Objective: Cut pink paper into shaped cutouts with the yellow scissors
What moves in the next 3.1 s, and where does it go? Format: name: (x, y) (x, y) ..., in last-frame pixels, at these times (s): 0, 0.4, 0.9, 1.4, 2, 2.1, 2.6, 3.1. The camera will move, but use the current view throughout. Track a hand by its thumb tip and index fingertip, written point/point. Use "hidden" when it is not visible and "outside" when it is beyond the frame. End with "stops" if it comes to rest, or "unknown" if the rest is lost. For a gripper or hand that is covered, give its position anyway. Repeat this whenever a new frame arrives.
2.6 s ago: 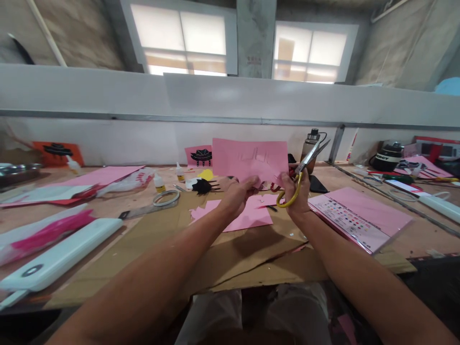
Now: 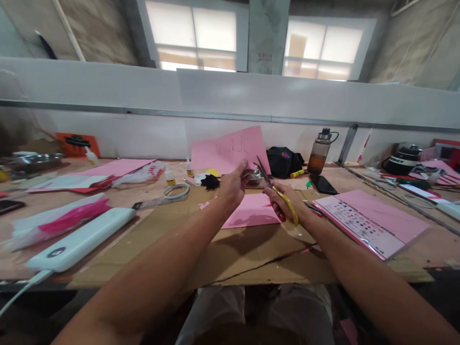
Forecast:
left hand: (248, 162)/(246, 165) (256, 167)/(252, 171) (258, 167)/(254, 171) stops

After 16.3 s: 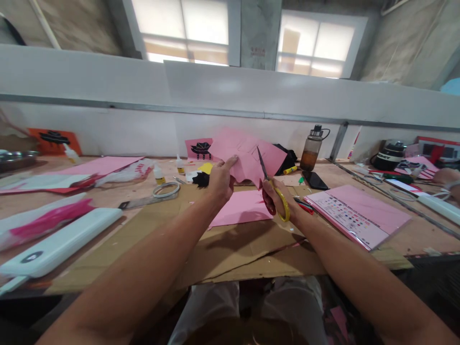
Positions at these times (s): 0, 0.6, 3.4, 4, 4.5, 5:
pink paper with drawn outline: (247, 154) (248, 155) (256, 158) stops
yellow-handled scissors: (270, 186) (275, 183) (278, 181) stops
left hand: (240, 156)/(234, 162) (248, 159)/(239, 165) (259, 171)/(252, 175) stops
right hand: (261, 179)/(265, 195) (268, 172)/(259, 194) (273, 170)/(273, 192) stops

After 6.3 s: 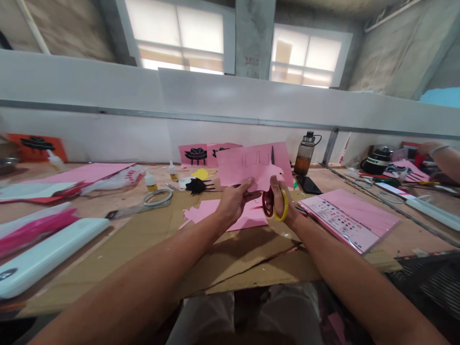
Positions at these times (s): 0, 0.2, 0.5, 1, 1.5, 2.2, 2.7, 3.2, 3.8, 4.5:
pink paper with drawn outline: (254, 165) (253, 165) (254, 166) (254, 166) (252, 166) (247, 163) (248, 163) (252, 165) (252, 166) (236, 164)
left hand: (257, 181)/(249, 185) (257, 181)/(250, 185) (258, 182)/(251, 184) (257, 181)/(252, 184) (256, 181)/(252, 183) (249, 176)/(242, 179) (244, 173)/(238, 176) (248, 176)/(244, 176) (247, 174)/(239, 177) (233, 166)/(227, 169)
right hand: (270, 174)/(269, 201) (269, 174)/(270, 200) (268, 173)/(270, 199) (272, 175)/(271, 200) (268, 174)/(270, 199) (270, 175)/(266, 197) (271, 175)/(268, 199) (273, 173)/(271, 192) (274, 172)/(273, 191) (268, 176)/(258, 188)

